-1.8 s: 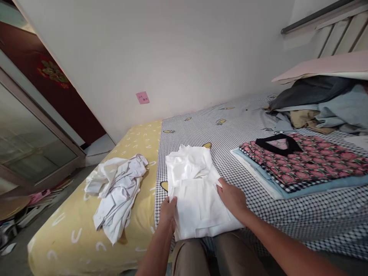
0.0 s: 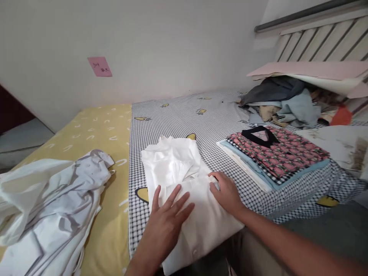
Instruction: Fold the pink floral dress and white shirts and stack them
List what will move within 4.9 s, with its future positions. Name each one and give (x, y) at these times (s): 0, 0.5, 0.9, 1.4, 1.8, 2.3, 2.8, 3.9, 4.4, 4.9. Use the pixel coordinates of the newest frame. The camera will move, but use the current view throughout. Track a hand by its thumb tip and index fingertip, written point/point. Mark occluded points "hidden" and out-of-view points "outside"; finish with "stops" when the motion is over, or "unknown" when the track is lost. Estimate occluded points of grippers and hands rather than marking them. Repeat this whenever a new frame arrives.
white blouse with bow collar: (184, 195) (189, 192) (190, 197) (186, 187) (191, 205) (183, 179) (179, 182) (181, 180) stops
left hand: (176, 216)/(195, 206) (178, 212)/(190, 199) (181, 211)/(189, 197) (183, 201)/(186, 192) (188, 215)/(201, 221) (145, 184)/(158, 174) (152, 180)/(162, 178) unknown
right hand: (213, 183)/(208, 177) (219, 174)/(216, 171) (225, 207)/(217, 198) (205, 216)/(189, 212) unknown

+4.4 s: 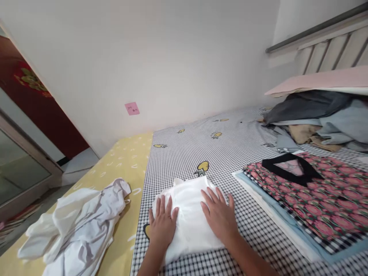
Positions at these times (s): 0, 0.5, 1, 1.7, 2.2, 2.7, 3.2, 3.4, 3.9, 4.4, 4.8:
white blouse with bow collar: (190, 217) (190, 215) (184, 222) (177, 205) (172, 193) (209, 232) (209, 233) (209, 233) (208, 225) (207, 228) (213, 230)
left hand: (174, 209)/(170, 198) (152, 215)/(157, 206) (140, 247)/(139, 229) (140, 248)/(139, 229) (139, 243)/(139, 226) (139, 245)/(136, 228) (139, 245)/(137, 228) (139, 246)/(137, 228) (138, 246)/(136, 229) (150, 230)/(150, 223) (171, 203)/(170, 205)
right hand: (202, 202)/(200, 191) (208, 199)/(206, 189) (218, 250)/(193, 223) unknown

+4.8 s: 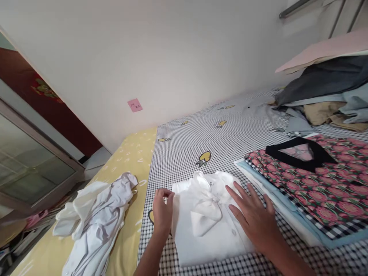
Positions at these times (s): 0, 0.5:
left hand: (171, 194)/(171, 195) (179, 190)/(179, 191)
right hand: (233, 206)/(226, 189) (247, 212)/(241, 190)

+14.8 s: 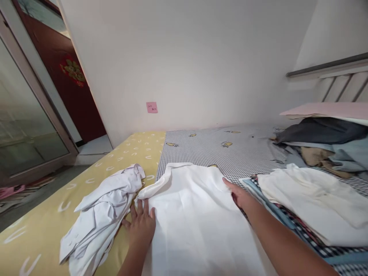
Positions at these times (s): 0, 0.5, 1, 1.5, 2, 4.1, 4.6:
white short-sleeved shirt: (198, 222) (195, 217) (196, 230) (200, 234) (203, 229) (193, 235) (194, 216)
left hand: (151, 208)/(146, 199) (154, 196)/(147, 189) (155, 194)/(149, 187) (148, 217)/(150, 207) outside (143, 253)/(141, 240) (178, 213)/(178, 200)

